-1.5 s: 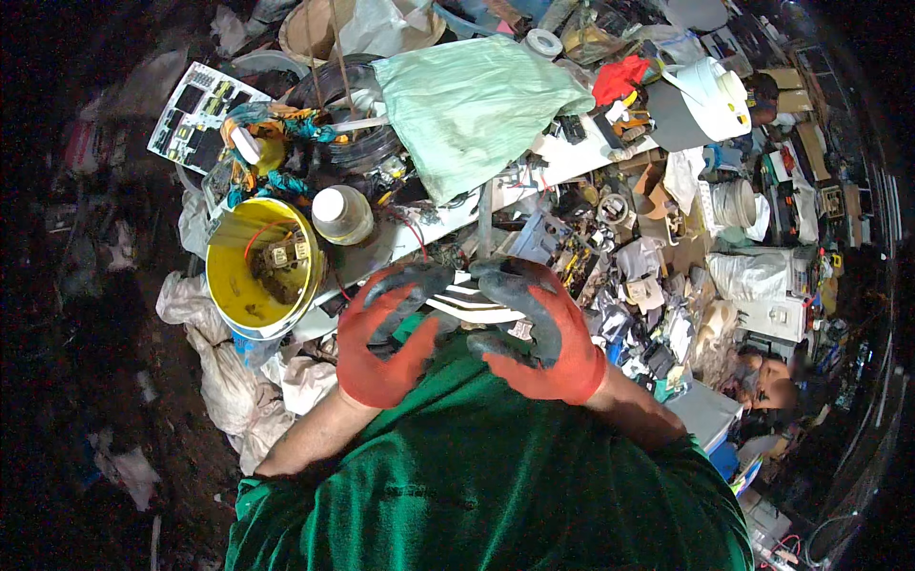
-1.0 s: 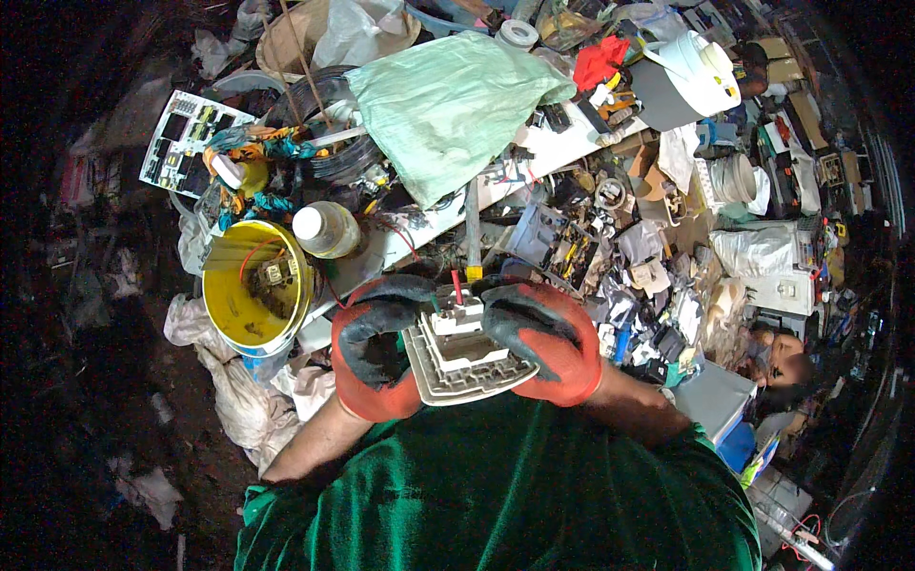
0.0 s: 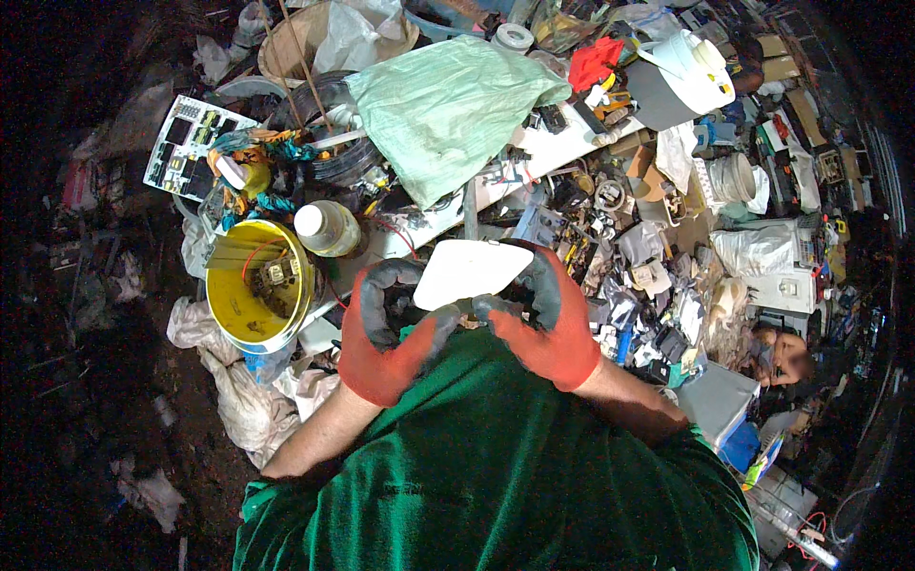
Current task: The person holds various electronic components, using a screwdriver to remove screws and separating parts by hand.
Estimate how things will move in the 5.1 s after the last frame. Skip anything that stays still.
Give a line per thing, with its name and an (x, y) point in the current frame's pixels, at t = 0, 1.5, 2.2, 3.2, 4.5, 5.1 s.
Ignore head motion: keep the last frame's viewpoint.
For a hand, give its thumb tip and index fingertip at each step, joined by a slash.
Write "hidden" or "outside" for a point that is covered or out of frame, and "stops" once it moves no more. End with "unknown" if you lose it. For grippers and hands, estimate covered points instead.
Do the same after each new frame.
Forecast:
white switch cover plate: (472, 271) (459, 284) (488, 280) (702, 393) (695, 402) (694, 423)
white switch frame with wire stubs: hidden hidden hidden hidden (697, 401) (697, 420)
left hand: (439, 318)/(407, 273) (439, 301)/(422, 279) (446, 298)/(432, 255) (706, 390)/(699, 370) (676, 393)/(691, 372) (685, 412)/(700, 395)
right hand: (491, 317)/(505, 253) (484, 326)/(490, 261) (512, 325)/(530, 267) (696, 420)/(704, 394) (695, 430)/(710, 414) (688, 437)/(716, 426)

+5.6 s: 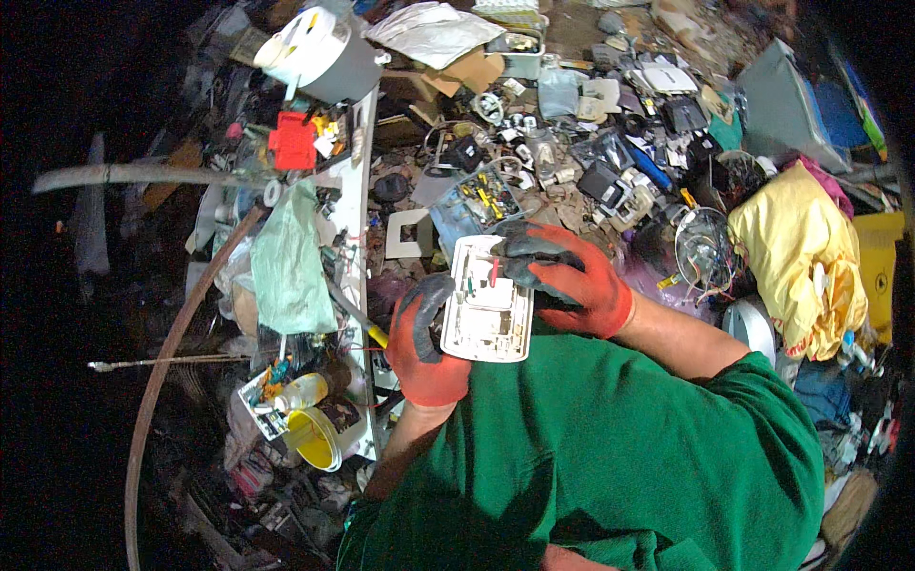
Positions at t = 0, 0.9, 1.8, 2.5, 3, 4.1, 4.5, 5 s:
white switch cover plate: (488, 304) (389, 361) (392, 355) (385, 361) (351, 310) (383, 305) stops
white switch frame with wire stubs: (488, 297) (387, 357) (390, 351) (375, 341) hidden (378, 316) stops
left hand: (471, 315)/(440, 288) (377, 382)/(358, 378) (382, 378)/(354, 367) (373, 366)/(336, 355) (355, 340)/(338, 334) (409, 353)/(343, 310) (411, 353)/(341, 318) (407, 353)/(336, 316)
right hand: (539, 311)/(525, 268) (422, 349)/(387, 339) (431, 338)/(372, 314) (411, 339)/(375, 290) (396, 311)/(387, 284) (396, 327)/(376, 306) (404, 354)/(375, 319) (397, 347)/(378, 318)

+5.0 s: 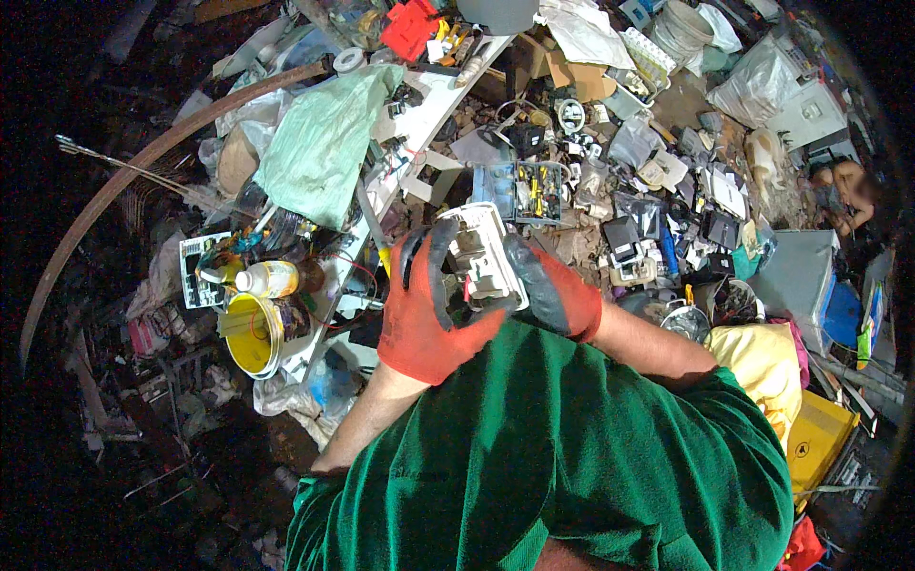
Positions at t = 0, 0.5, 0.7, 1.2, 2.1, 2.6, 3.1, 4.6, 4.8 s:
white switch cover plate: (496, 253) (490, 246) (487, 245) (474, 236) (481, 279) (494, 281) (510, 274) (500, 273) (500, 275)
white switch frame with wire stubs: (480, 260) (471, 248) (467, 247) (464, 252) (469, 283) (466, 293) (407, 291) stops
left hand: (496, 309)/(445, 227) (482, 288)/(433, 229) (479, 279)/(436, 231) (471, 281)/(434, 237) (471, 318)/(448, 256) (447, 317)/(434, 275) (366, 298)/(395, 244) stops
right hand: (500, 299)/(467, 253) (501, 319)/(484, 238) (505, 300)/(491, 230) (499, 265)/(476, 218) (488, 330)/(473, 235) (495, 317)/(480, 231) (526, 272)/(496, 210) (524, 258)/(482, 223) (537, 261)/(480, 218)

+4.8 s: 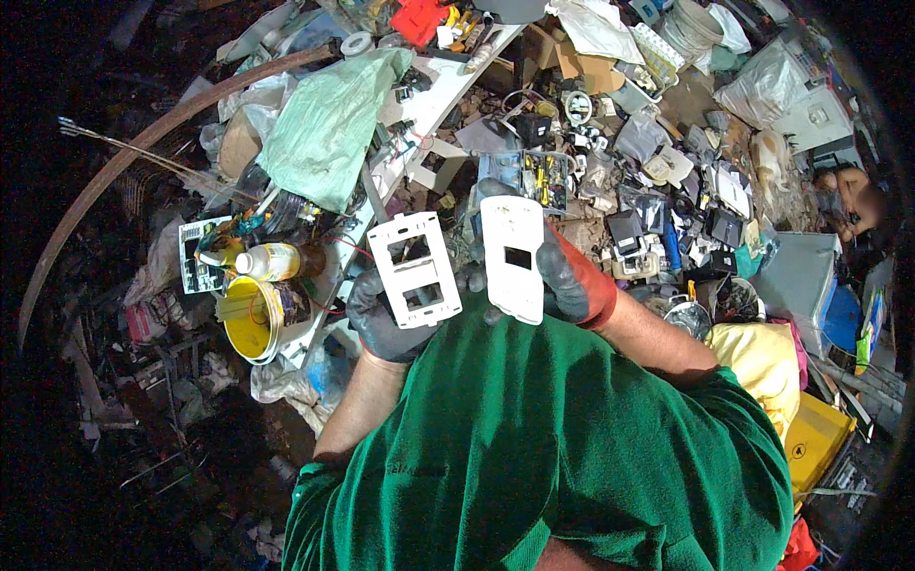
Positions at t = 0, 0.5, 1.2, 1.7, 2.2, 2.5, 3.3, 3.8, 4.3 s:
white switch cover plate: (513, 258) (508, 261) (514, 255) (522, 266) (524, 273) (520, 271) (470, 255) (455, 259) (449, 259)
white switch frame with wire stubs: (415, 270) (417, 268) (462, 277) (464, 280) (463, 282) (460, 280) (436, 243) hidden hidden
left hand: (370, 277)/(408, 228) (378, 278)/(410, 227) (461, 309)/(438, 247) (454, 302)/(441, 241) (453, 320)/(441, 251) (454, 313)/(432, 245) (428, 268)/(435, 242) (432, 263)/(436, 235) (430, 257)/(443, 224)
right hand: (554, 244)/(493, 201) (524, 273)/(493, 200) (509, 291)/(502, 206) (502, 304)/(487, 219) (509, 303)/(489, 222) (508, 299)/(488, 226) (483, 267)/(485, 195) (491, 280)/(495, 198) (487, 289)/(489, 213)

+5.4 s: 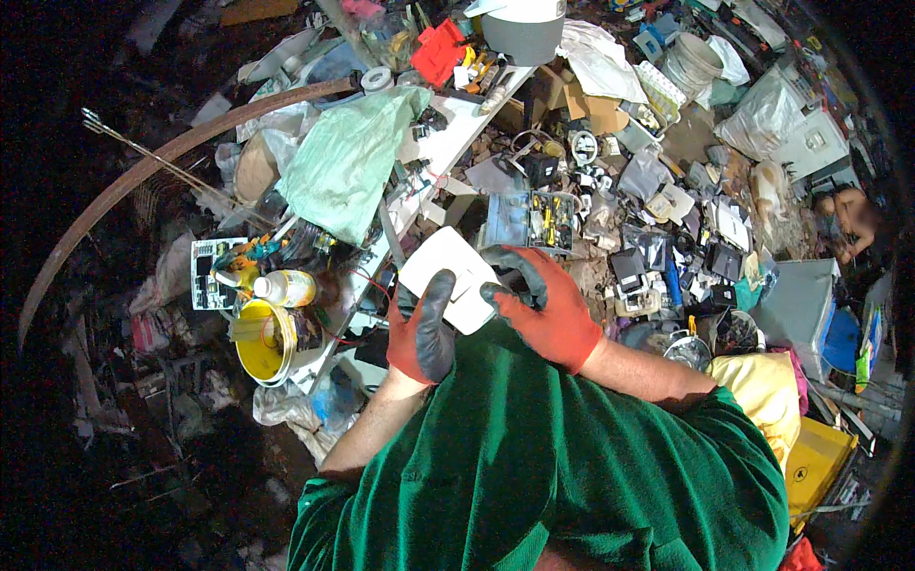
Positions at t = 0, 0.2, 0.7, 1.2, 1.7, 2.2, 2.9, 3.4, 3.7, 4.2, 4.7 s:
white switch cover plate: (450, 278) (449, 274) (465, 283) (491, 315) (487, 332) (478, 284) (465, 256) (460, 249) (480, 244) (486, 313) (497, 324)
white switch frame with wire stubs: hidden hidden hidden hidden hidden hidden hidden hidden hidden (543, 303) (554, 322)
left hand: (438, 279)/(450, 254) (451, 303)/(438, 260) (462, 316)/(447, 278) (469, 343)/(459, 300) (463, 351)/(457, 316) (453, 308)/(446, 286) (446, 284)/(443, 265) (462, 279)/(459, 242) (509, 276)/(485, 232) (504, 296)/(496, 242) (525, 335)/(513, 295)
right hand: (498, 304)/(508, 249) (484, 334)/(503, 246) (490, 340)/(505, 251) (515, 328)/(507, 268) (514, 341)/(504, 292) (510, 249)/(504, 243) (495, 286)/(489, 244) (521, 290)/(511, 241) (545, 310)/(557, 248) (584, 329)/(617, 310) (581, 337)/(616, 327)

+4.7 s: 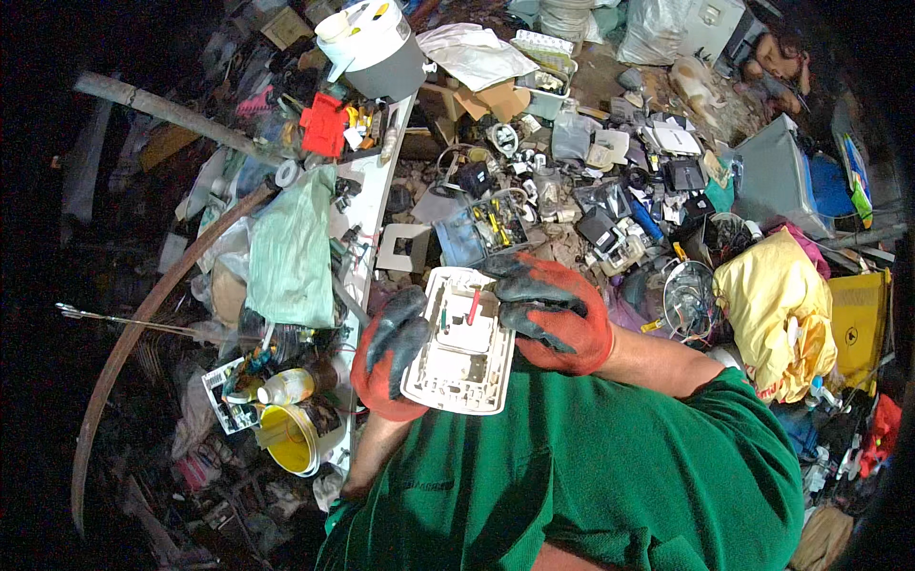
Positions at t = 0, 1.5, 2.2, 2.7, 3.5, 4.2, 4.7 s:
white switch cover plate: (460, 347) (442, 338) (527, 247) (535, 256) (794, 346) stops
white switch frame with wire stubs: (462, 335) (500, 311) hidden hidden hidden hidden hidden
left hand: (446, 357)/(398, 334) (466, 347)/(433, 318) (544, 286)/(546, 253) (524, 299)/(528, 266) (523, 269)/(524, 257) (508, 310)/(494, 309) (467, 327)/(456, 319)
right hand: (510, 333)/(522, 314) (564, 335)/(564, 287) (579, 325)/(607, 294) (571, 362)/(601, 325) (783, 394)/(778, 379) (603, 386)/(603, 386) (651, 324)/(650, 329)

